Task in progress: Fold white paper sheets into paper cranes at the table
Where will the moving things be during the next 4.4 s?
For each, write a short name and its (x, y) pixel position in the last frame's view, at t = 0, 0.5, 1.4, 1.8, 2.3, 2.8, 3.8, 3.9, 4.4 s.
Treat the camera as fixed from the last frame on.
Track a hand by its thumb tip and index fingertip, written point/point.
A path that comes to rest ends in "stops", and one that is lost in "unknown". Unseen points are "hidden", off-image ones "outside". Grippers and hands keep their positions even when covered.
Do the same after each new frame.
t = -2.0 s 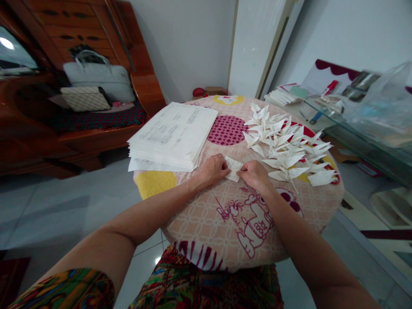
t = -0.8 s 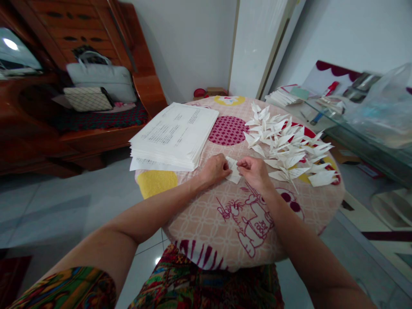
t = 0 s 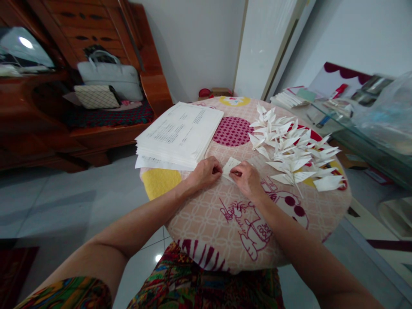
left hand: (217, 173)/(221, 174) (222, 172)/(222, 173) (221, 172)/(221, 174) (220, 170)/(221, 174) (221, 171)/(220, 175) (220, 172)/(229, 171) (218, 181)/(225, 181) (217, 180)/(223, 181) (210, 170)/(219, 170)
right hand: (231, 174)/(229, 175) (231, 173)/(226, 174) (240, 171)/(239, 172) (241, 170)/(239, 172) (241, 170)/(240, 172) (242, 170)/(240, 172) (236, 175)/(235, 175) (238, 176)/(236, 176) (244, 177)/(242, 176)

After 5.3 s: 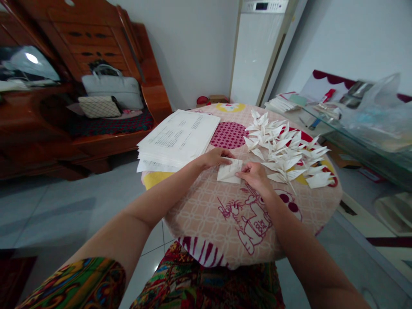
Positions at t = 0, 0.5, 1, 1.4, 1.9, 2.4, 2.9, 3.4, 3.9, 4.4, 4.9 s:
small folded white paper square: (230, 171) (236, 169) (234, 177) (232, 178) (229, 180) stops
left hand: (232, 165)/(235, 163) (235, 165)/(234, 161) (230, 172)/(227, 175) (226, 177)/(230, 175) (218, 184)/(229, 180) (222, 185)/(228, 183) (221, 179)/(222, 181) (221, 177)/(221, 179) (221, 176)/(220, 179) (221, 177)/(223, 179) (219, 185)/(224, 183)
right hand: (236, 174)/(241, 174) (238, 165)/(239, 165) (235, 171)/(236, 160) (234, 173)/(231, 159) (236, 177)/(228, 176) (233, 185)/(229, 186) (232, 182)/(231, 186) (231, 179)/(232, 185) (231, 179)/(231, 183) stops

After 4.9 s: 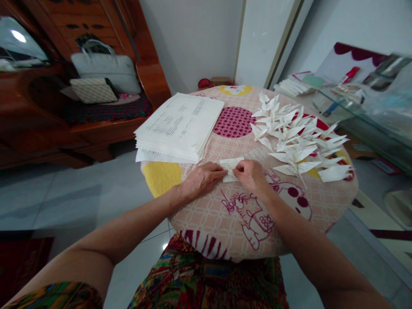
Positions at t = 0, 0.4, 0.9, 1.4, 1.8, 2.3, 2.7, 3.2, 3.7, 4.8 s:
right hand: (235, 170)/(235, 173) (235, 171)/(235, 173) (234, 171)/(231, 166) (233, 170)/(230, 173) (235, 170)/(231, 170) (248, 172)/(245, 176) (246, 177)/(245, 179) (246, 177)/(244, 179) (247, 178)/(244, 179) (248, 170)/(251, 172)

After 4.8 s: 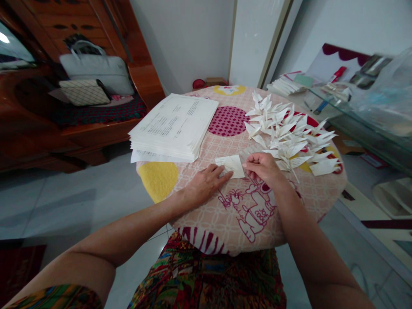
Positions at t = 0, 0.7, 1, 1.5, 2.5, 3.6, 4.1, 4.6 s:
small folded white paper square: (230, 167) (228, 167) (227, 167) (229, 162) (236, 160) (232, 156) stops
left hand: (217, 182)/(231, 174) (206, 178)/(217, 174) (221, 158)/(222, 155) (229, 158)/(222, 163) (234, 157)/(228, 162) (232, 153)/(225, 158) (228, 150)/(222, 156) (230, 154)/(225, 158)
right hand: (243, 167)/(246, 169) (237, 174)/(235, 174) (237, 173)/(235, 173) (240, 161)/(242, 164) (240, 156)/(239, 160) (238, 163)/(236, 162) (242, 154)/(242, 160) (241, 157)/(242, 163)

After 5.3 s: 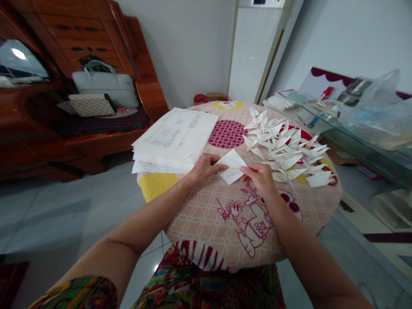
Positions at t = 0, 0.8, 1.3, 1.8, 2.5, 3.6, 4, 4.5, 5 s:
small folded white paper square: (232, 167) (226, 182) (225, 180) (225, 178) (224, 178) (223, 178) (223, 178) (222, 178) (220, 177)
left hand: (229, 167)/(221, 172) (214, 188)/(220, 189) (219, 194)/(222, 191) (217, 183)/(216, 188) (217, 183)/(215, 185) (215, 189)/(221, 191) (214, 189)/(220, 191) (213, 191)/(220, 194) (214, 196)/(220, 196)
right hand: (240, 168)/(241, 174) (235, 188)/(233, 194) (233, 188)/(230, 194) (231, 183)/(231, 188) (229, 183)/(230, 187) (229, 183)/(230, 187) (229, 184)/(230, 187) (228, 183)/(230, 187) (225, 182)/(226, 186)

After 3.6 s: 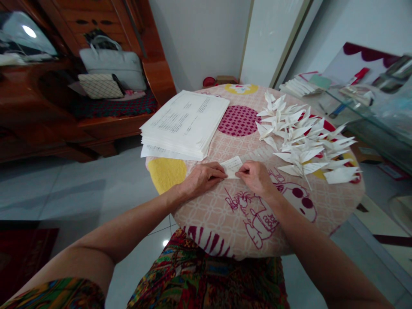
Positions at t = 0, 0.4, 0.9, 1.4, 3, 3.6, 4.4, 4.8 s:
right hand: (238, 173)/(239, 177) (237, 174)/(239, 177) (237, 173)/(239, 177) (234, 171)/(235, 176) (231, 172)/(232, 175) (232, 171)/(233, 174) (248, 174)/(248, 178) (246, 176)/(247, 180)

